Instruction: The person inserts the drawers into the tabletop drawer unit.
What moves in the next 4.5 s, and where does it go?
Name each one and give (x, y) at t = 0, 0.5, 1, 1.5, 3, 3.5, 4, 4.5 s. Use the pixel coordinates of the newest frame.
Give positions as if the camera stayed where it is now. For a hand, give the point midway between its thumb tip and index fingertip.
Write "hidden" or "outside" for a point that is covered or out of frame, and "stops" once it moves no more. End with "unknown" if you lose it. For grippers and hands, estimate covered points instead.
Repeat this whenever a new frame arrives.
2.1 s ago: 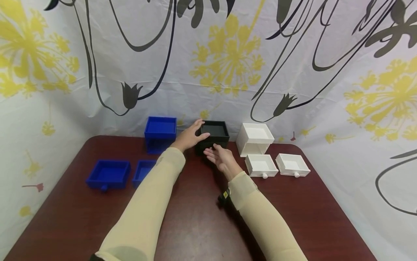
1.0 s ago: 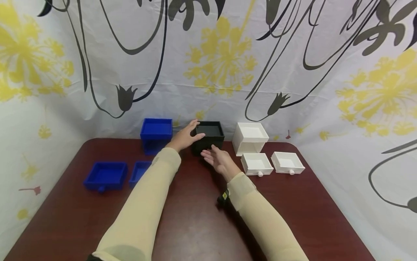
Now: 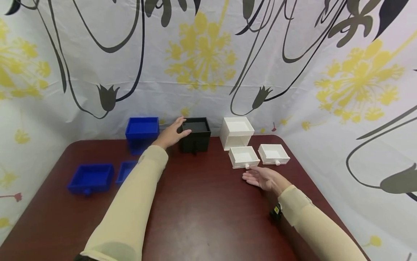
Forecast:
white drawer with knob: (244, 157) (244, 157) (244, 157) (246, 157) (241, 150) stops
left hand: (192, 124) (192, 124) (222, 116) (237, 124) (236, 125) unknown
right hand: (250, 168) (247, 166) (248, 166) (248, 167) (242, 160) (242, 158) stops

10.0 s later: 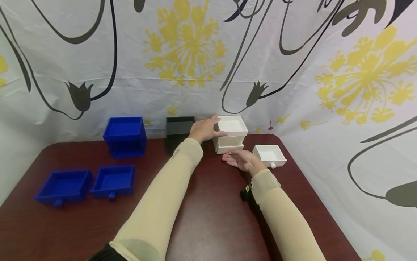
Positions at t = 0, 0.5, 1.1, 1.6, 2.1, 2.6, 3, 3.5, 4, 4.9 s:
white drawer with knob: (270, 155) (270, 155) (270, 155) (270, 155) (270, 155) (270, 155) (270, 155) (270, 156) (260, 155) (235, 148)
right hand: (231, 151) (231, 151) (231, 150) (230, 150) (232, 149) (257, 166) (281, 168) (274, 165) (263, 165) (239, 159)

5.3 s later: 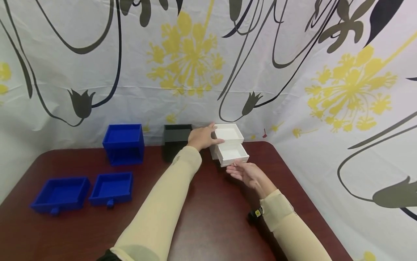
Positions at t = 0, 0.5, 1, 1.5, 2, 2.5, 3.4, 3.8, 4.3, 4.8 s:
right hand: (236, 162) (234, 161) (233, 160) (233, 159) (233, 159) (232, 157) (231, 154) (231, 153) stops

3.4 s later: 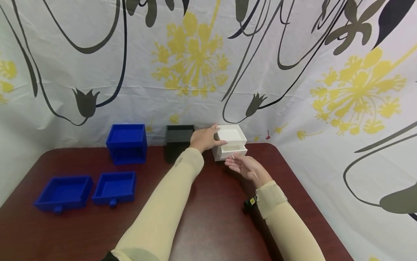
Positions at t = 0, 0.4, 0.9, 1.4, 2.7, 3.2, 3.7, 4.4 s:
left hand: (228, 134) (227, 135) (227, 135) (227, 135) (227, 135) (227, 135) (227, 130) (130, 153)

